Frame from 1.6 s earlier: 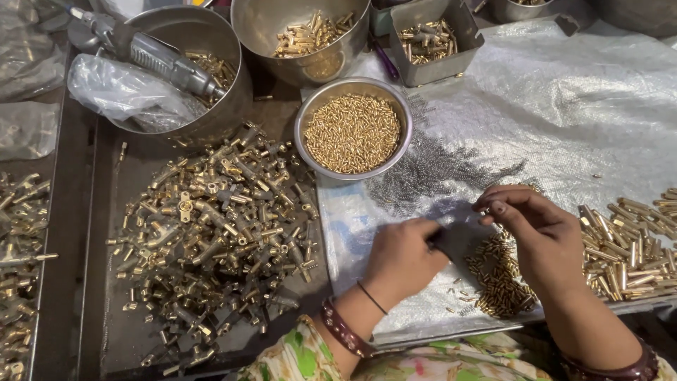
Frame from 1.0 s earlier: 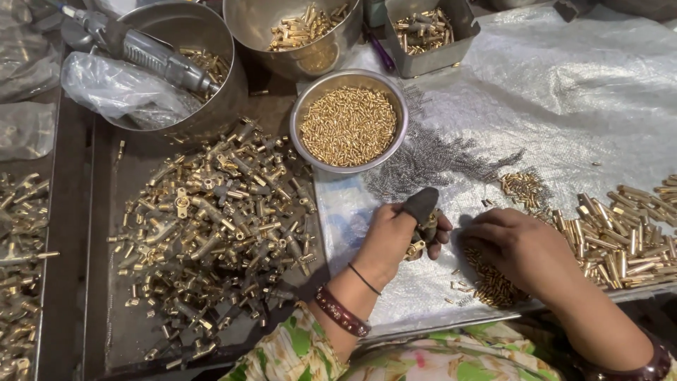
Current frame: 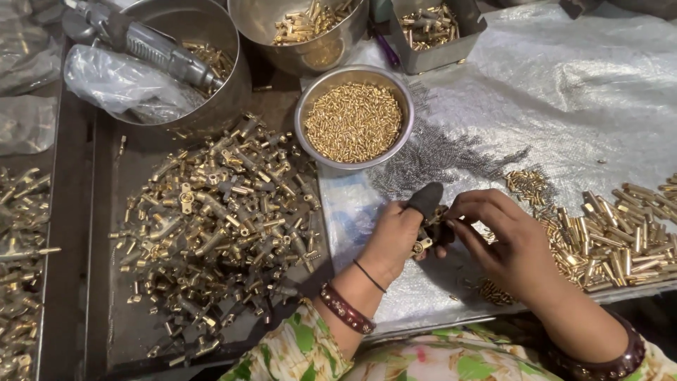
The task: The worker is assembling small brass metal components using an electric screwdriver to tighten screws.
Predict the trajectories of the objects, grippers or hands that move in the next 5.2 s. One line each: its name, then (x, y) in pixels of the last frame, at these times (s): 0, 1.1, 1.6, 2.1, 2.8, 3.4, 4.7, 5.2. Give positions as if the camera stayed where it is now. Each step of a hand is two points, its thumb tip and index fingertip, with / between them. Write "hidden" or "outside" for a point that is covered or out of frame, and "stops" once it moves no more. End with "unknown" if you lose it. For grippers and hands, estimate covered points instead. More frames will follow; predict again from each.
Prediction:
large steel pot: (647, 5) (647, 5) outside outside outside stops
batch of dark brass fittings: hidden hidden (635, 14) (518, 131) stops
brass valve body: (428, 235) (421, 256) (423, 250) (418, 252) (420, 256) (418, 258) (416, 260) (413, 264)
left hand: (432, 190)/(446, 221) (436, 222)/(444, 245) (436, 214)/(445, 240) (435, 215)/(442, 243) (436, 218)/(443, 244) (434, 221)/(442, 245) (437, 222)/(444, 247) (439, 231)/(445, 235)

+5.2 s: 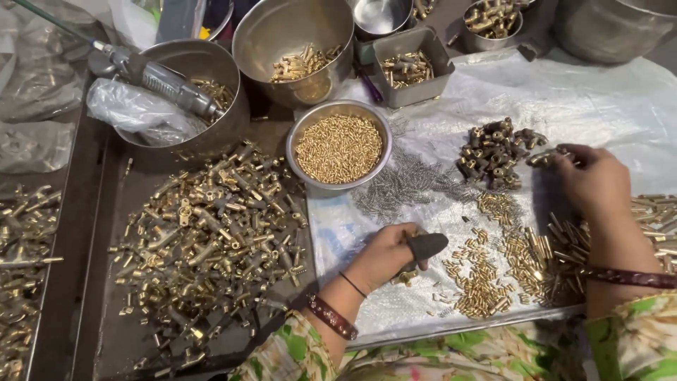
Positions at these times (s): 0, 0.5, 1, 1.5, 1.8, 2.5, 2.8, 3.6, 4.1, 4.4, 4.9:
brass valve body: (548, 159) (502, 191) (417, 240) (234, 227) (414, 265) (413, 270) (401, 265) (419, 277) (411, 282) (404, 285) (404, 285)
left hand: (427, 244)/(433, 248) (437, 249)/(443, 227) (426, 251)/(423, 229) (257, 246)/(244, 218) (421, 285)/(422, 264) (418, 288)/(418, 266) (413, 279)/(403, 261) (419, 296)/(426, 278) (421, 282)/(429, 289) (406, 262)/(422, 285) (396, 254)/(412, 279)
right hand: (558, 158)/(566, 150) (515, 191)/(512, 173) (472, 230)/(481, 217) (479, 224)/(480, 209) (459, 269)/(454, 255) (485, 240)/(486, 227) (549, 226)/(564, 221) (443, 264)/(435, 261) (440, 290)/(436, 280) (442, 299)/(430, 280) (423, 289)/(418, 279)

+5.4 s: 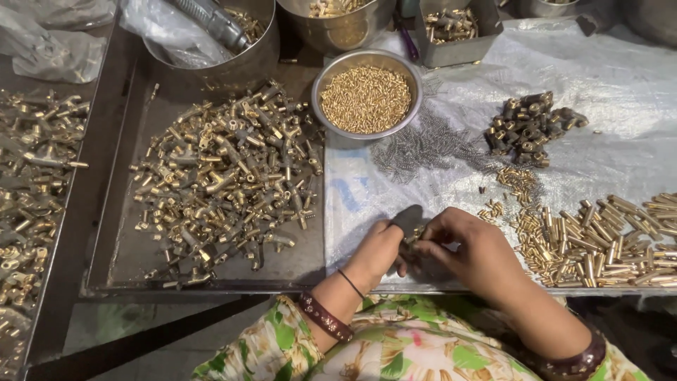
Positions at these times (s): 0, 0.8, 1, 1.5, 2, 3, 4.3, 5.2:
brass valve body: hidden (514, 152) (406, 229) (403, 226) (410, 229) (413, 230) (404, 236) (403, 252)
left hand: (414, 215)/(422, 239) (418, 224)/(435, 224) (400, 218)/(417, 211) (415, 239)/(413, 220) (412, 244)/(417, 221) (419, 244)/(426, 232) (406, 202)/(419, 231) (413, 227)/(414, 248)
right hand: (431, 244)/(435, 234) (524, 156)/(524, 147) (441, 185)/(440, 169) (430, 223)/(417, 212) (435, 233)/(431, 221) (465, 224)/(460, 215) (440, 258)/(436, 242) (513, 157)/(516, 147)

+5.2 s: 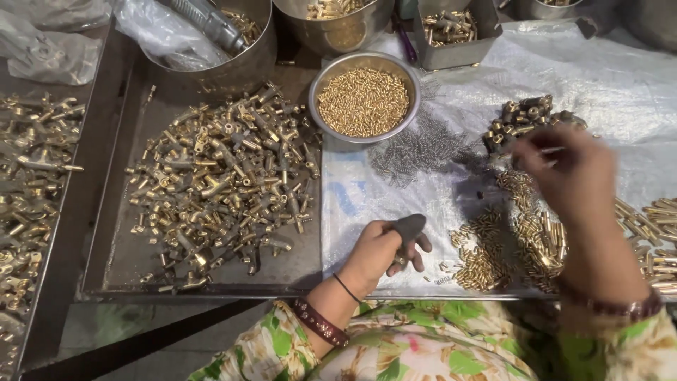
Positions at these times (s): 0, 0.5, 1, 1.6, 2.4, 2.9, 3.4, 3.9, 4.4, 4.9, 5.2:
brass valve body: hidden (502, 168) (412, 223) (416, 234) (413, 231) (415, 231) (419, 239) (420, 240) (401, 255) (404, 242) (403, 244)
brass tube: hidden hidden hidden hidden hidden (503, 193) (438, 225) (433, 230) hidden hidden hidden
left hand: (412, 230)/(413, 251) (425, 230)/(429, 226) (423, 237)/(420, 225) (431, 246)/(431, 234) (423, 244)/(433, 229) (425, 248)/(430, 235) (421, 254)/(431, 236) (419, 254)/(431, 238) (419, 226)/(431, 239) (411, 215)/(424, 234) (404, 205)/(421, 235)
right hand: (512, 159)/(515, 149) (531, 164)/(536, 153) (515, 198)/(513, 185) (484, 204)/(493, 190) (615, 196)/(624, 190) (523, 203)/(522, 193) (452, 227)/(440, 216) (442, 236)/(433, 222) (497, 195)/(493, 180) (487, 202)/(489, 190) (473, 205)/(473, 193)

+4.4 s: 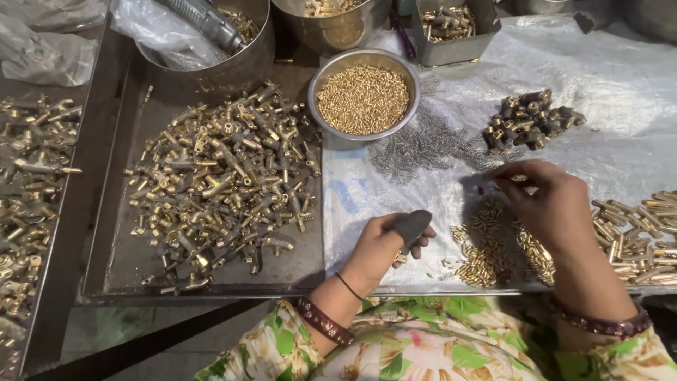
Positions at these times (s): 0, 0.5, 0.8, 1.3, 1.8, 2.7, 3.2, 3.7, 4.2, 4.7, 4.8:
brass valve body: (402, 252) (405, 239) (404, 241) (404, 245) (387, 227) hidden hidden hidden hidden hidden hidden
brass valve body: hidden hidden hidden hidden hidden (509, 139) (403, 205) (414, 213) (412, 239) (417, 238) (418, 238)
brass tube: hidden hidden hidden hidden hidden hidden hidden hidden hidden (545, 184) (480, 213)
left hand: (419, 223)/(431, 236) (411, 212)/(424, 231) (404, 201)/(421, 232) (404, 207)/(418, 226) (376, 194)/(404, 213) (413, 216)/(401, 187) (423, 215)/(423, 199) (418, 230)/(429, 209) (420, 256)/(436, 240) stops
right hand: (496, 191)/(492, 176) (487, 198)/(489, 185) (473, 200)/(473, 189) (424, 238)/(423, 226) (432, 279)/(425, 266) (490, 147)/(499, 128) (464, 103)/(465, 95) (437, 202)/(435, 192) (546, 203)/(559, 195) (557, 198)/(553, 186) (501, 218)/(495, 208)

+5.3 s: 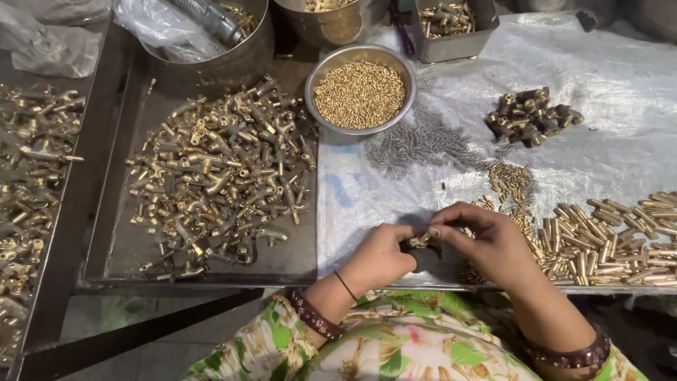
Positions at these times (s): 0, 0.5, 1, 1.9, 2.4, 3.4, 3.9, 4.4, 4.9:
brass valve body: (417, 242) (406, 248) (400, 239) (402, 243) hidden hidden hidden hidden hidden
brass valve body: hidden hidden hidden hidden (535, 128) (411, 225) (401, 218) stops
left hand: (412, 261)/(422, 250) (416, 228)/(423, 247) (408, 212)/(416, 238) (400, 211)/(410, 236) (406, 216)/(404, 244) (412, 240)/(428, 228) (416, 229)/(423, 223) (411, 229)/(420, 223) (411, 230)/(417, 223)
right hand: (439, 234)/(433, 225) (487, 201)/(485, 188) (470, 219)/(460, 206) (416, 241)/(416, 230) (523, 135)/(532, 121) (456, 176)/(460, 168) (459, 175)/(463, 160) (434, 218)/(426, 210) (434, 223)/(426, 216)

